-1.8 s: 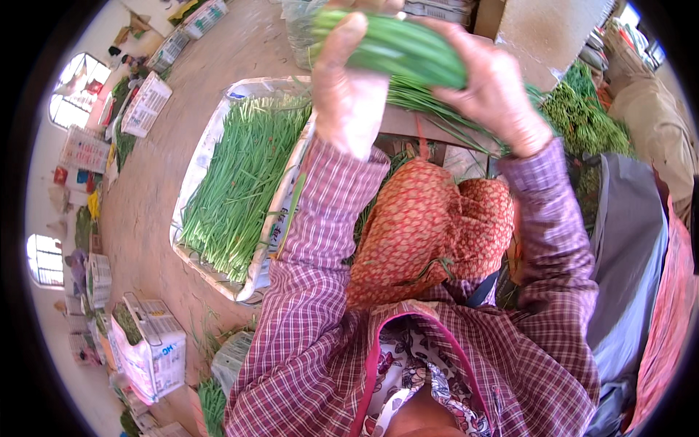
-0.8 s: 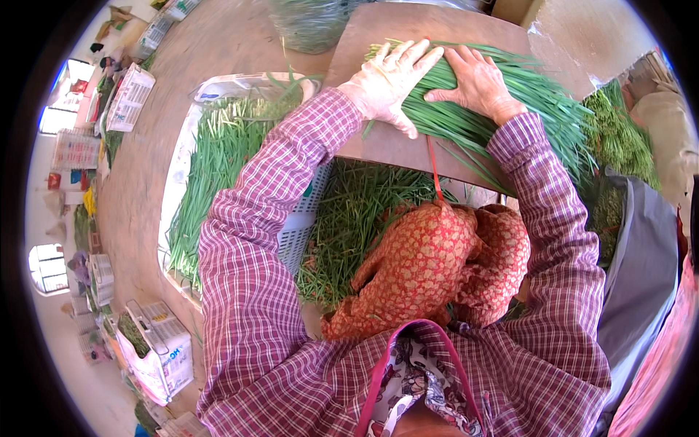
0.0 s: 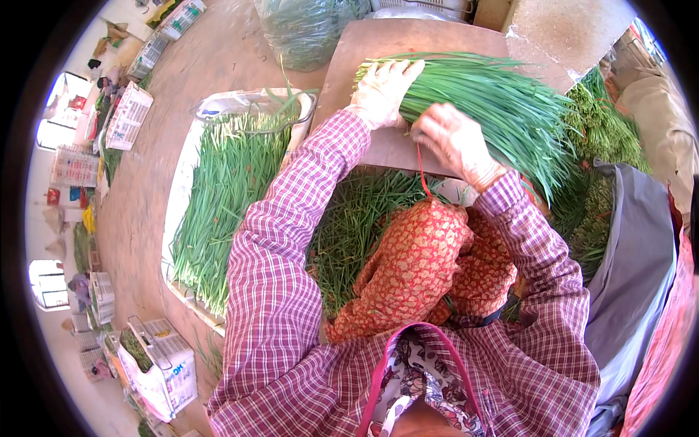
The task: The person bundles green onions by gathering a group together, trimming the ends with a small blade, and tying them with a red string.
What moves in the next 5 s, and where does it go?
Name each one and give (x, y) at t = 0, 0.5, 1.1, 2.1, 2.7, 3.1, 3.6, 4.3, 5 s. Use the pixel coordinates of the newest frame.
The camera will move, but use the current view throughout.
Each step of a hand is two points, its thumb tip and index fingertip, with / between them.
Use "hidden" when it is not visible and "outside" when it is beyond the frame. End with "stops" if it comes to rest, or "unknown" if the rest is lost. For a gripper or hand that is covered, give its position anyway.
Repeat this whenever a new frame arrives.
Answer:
bunch of green onions: (470, 98) (471, 102) (472, 98) (479, 104) (483, 160) (486, 153) (482, 154) (479, 153) (476, 161)
red string: (421, 164) (421, 154) (420, 93) (403, 108) (430, 174) (428, 168) (429, 162) stops
left hand: (402, 121)/(420, 63) (404, 122)/(421, 64) (405, 75)/(410, 46) (404, 69)/(397, 64) (424, 124)/(419, 121) (427, 121)/(427, 114) (422, 130)/(428, 121) (418, 135)/(429, 124) (436, 178)/(434, 141)
right hand: (422, 139)/(424, 133) (424, 171)/(422, 166) (421, 75)/(427, 66) (410, 86)/(417, 81) (431, 166)/(435, 159) (429, 148)/(440, 143) (429, 139)/(442, 139) (428, 141)/(441, 141) (439, 146)/(463, 140)

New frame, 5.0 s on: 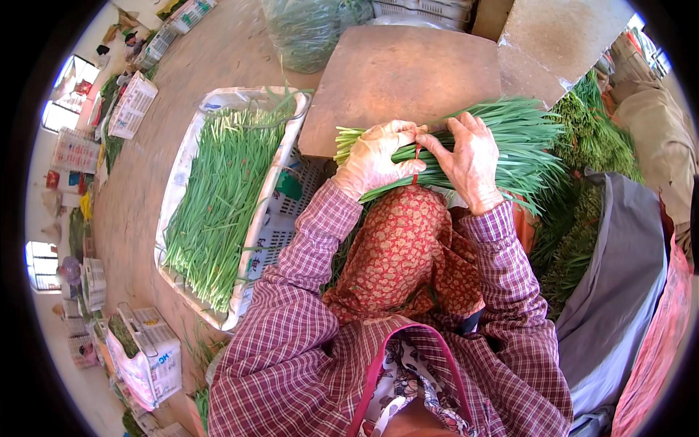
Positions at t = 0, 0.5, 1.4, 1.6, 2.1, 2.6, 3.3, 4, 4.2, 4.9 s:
bunch of green onions: (459, 153) (467, 147) (455, 123) (457, 121) (463, 122) (455, 122) (455, 123) (318, 36) (378, 12) (420, 31)
red string: (417, 155) (418, 132) (417, 93) (423, 88) (424, 95) (424, 99) (412, 111) (388, 92) (413, 61) (424, 85)
left hand: (420, 168)/(420, 134) (412, 165)/(409, 110) (417, 107)/(413, 99) (415, 114)/(414, 103) (411, 111)/(409, 98) (411, 109)/(410, 98) (323, 157)/(315, 140) (287, 33)/(324, 13) (347, 8)/outside (425, 61)/(416, 30)
right hand: (423, 138)/(446, 133) (403, 137)/(408, 129) (419, 76)/(421, 80) (431, 66)/(431, 68) (410, 96)/(420, 98) (417, 101)/(423, 103) (422, 90)/(412, 93) (406, 44)/(390, 51) (444, 13)/(425, 14) (454, 78)/(442, 71)

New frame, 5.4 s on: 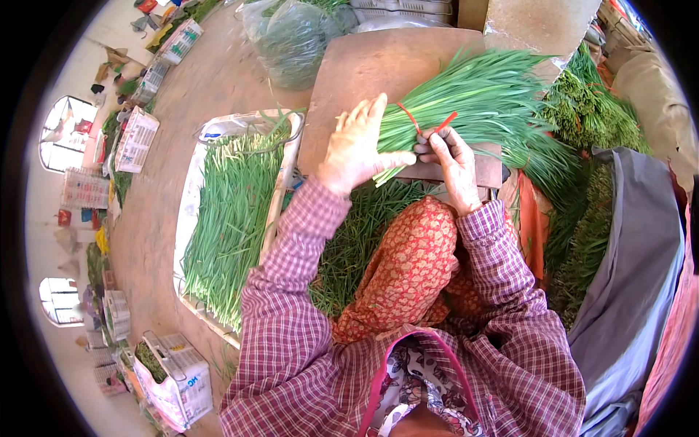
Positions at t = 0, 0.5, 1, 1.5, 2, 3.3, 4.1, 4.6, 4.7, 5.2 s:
bunch of green onions: (459, 109) (450, 117) (451, 117) (453, 117) (449, 117) (476, 115) (472, 101) (481, 105) (480, 103) (470, 107)
red string: (418, 129) (422, 135) (424, 138) (423, 138) (420, 134) (413, 101) (394, 95) (437, 135) (419, 130) (411, 130)
left hand: (410, 159)/(379, 96) (376, 140)/(379, 126) (387, 144)/(386, 133) (387, 135)/(380, 130) (332, 132)/(330, 127) (407, 147)/(396, 92) (406, 112)/(398, 99) (415, 131)/(402, 95) (414, 130)/(403, 93) (408, 127)/(396, 97)
right hand: (434, 135)/(423, 134) (437, 147)/(428, 149) (438, 152)/(431, 153) (436, 152)/(430, 154) (433, 146)/(428, 145) (413, 61)/(404, 62) (407, 103)/(402, 100) (484, 122)/(482, 115) (476, 114)/(478, 107) (380, 176)/(377, 151)

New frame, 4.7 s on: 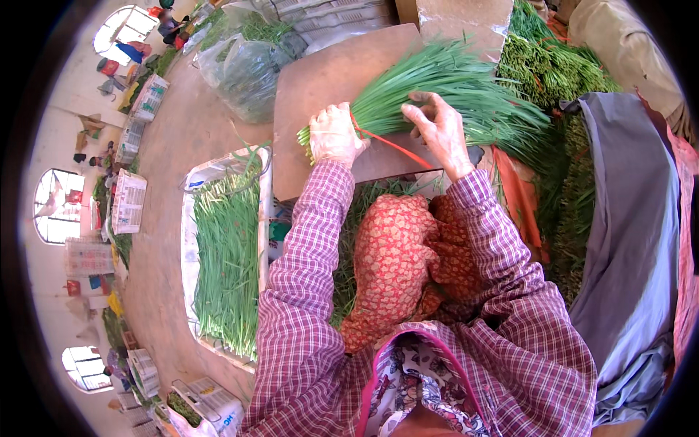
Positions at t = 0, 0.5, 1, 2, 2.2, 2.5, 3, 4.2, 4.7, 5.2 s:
bunch of green onions: (421, 93) (411, 99) (409, 98) (537, 107) (585, 136) (504, 101) (338, 121) (415, 115) (557, 183) (516, 149)
red string: (369, 135) (360, 138) (363, 141) (450, 132) (492, 153) (389, 154) (271, 193) (341, 178) (538, 165) (498, 141)
left hand: (365, 137)/(344, 106) (358, 136)/(340, 111) (360, 143)/(337, 108) (432, 135)/(437, 132) (460, 159)/(459, 140) (393, 171)/(397, 134) (296, 210)/(298, 156) (346, 187)/(368, 146) (474, 173)/(471, 117) (386, 243)/(356, 199)
right hand: (407, 106)/(411, 99) (319, 192)/(313, 170) (415, 68)/(424, 66) (478, 137)/(461, 125) (525, 173)/(516, 166) (552, 94)/(548, 82) (405, 60)/(414, 46) (440, 199)/(439, 147) (523, 185)/(514, 176) (500, 165)/(498, 175)

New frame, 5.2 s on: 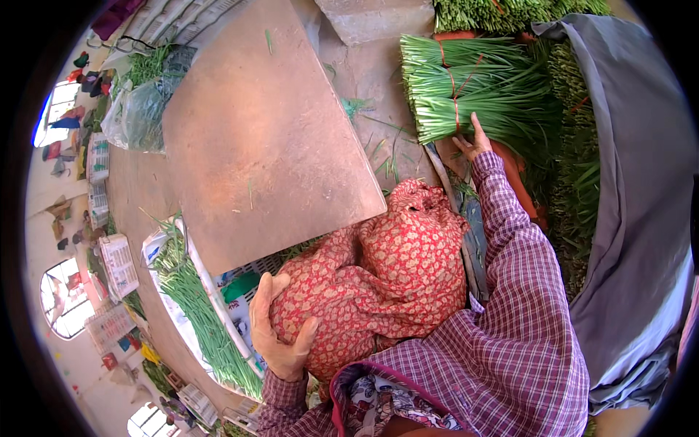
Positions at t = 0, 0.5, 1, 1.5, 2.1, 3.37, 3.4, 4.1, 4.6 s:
bunch of green onions: (486, 101) (468, 75) (468, 81) stops
red string: (455, 98) (441, 74) (433, 73) (433, 73) (433, 73) hidden hidden hidden hidden
red string: hidden hidden hidden hidden hidden (326, 73) (341, 63) (244, 226) (244, 226)
left hand: (316, 317)/(264, 278) (309, 319)/(263, 278) (321, 321)/(280, 285) (312, 301)/(303, 270) (286, 294)/(273, 269) (266, 374)/(251, 376) (263, 374)/(249, 377) (270, 386)/(260, 385) (269, 390)/(259, 389)
right hand: (470, 113)/(470, 122) (453, 90)/(455, 95) (465, 194)/(467, 184) (506, 234)/(506, 234) (546, 236)/(553, 232) (250, 45)/(256, 35) (260, 32)/(266, 23) (278, 366)/(242, 365) (279, 364)/(258, 359)

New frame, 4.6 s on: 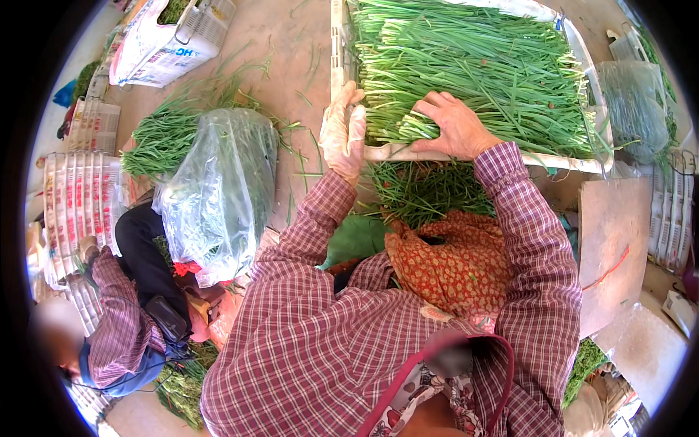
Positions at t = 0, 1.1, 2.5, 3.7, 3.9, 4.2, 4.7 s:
bunch of green onions: (464, 131) (444, 112) (506, 91) (533, 99) (602, 115) (643, 172) (557, 288)
left hand: (361, 112)/(351, 86) (359, 118)/(345, 89) (447, 92)/(438, 36) (478, 134)/(482, 81) (448, 119)/(464, 87) (462, 118)/(484, 81) (543, 272)/(583, 290)
right hand: (413, 148)/(416, 108) (379, 121)/(375, 64) (519, 62)/(528, 50) (520, 79)/(542, 59) (620, 77)/(636, 67) unknown

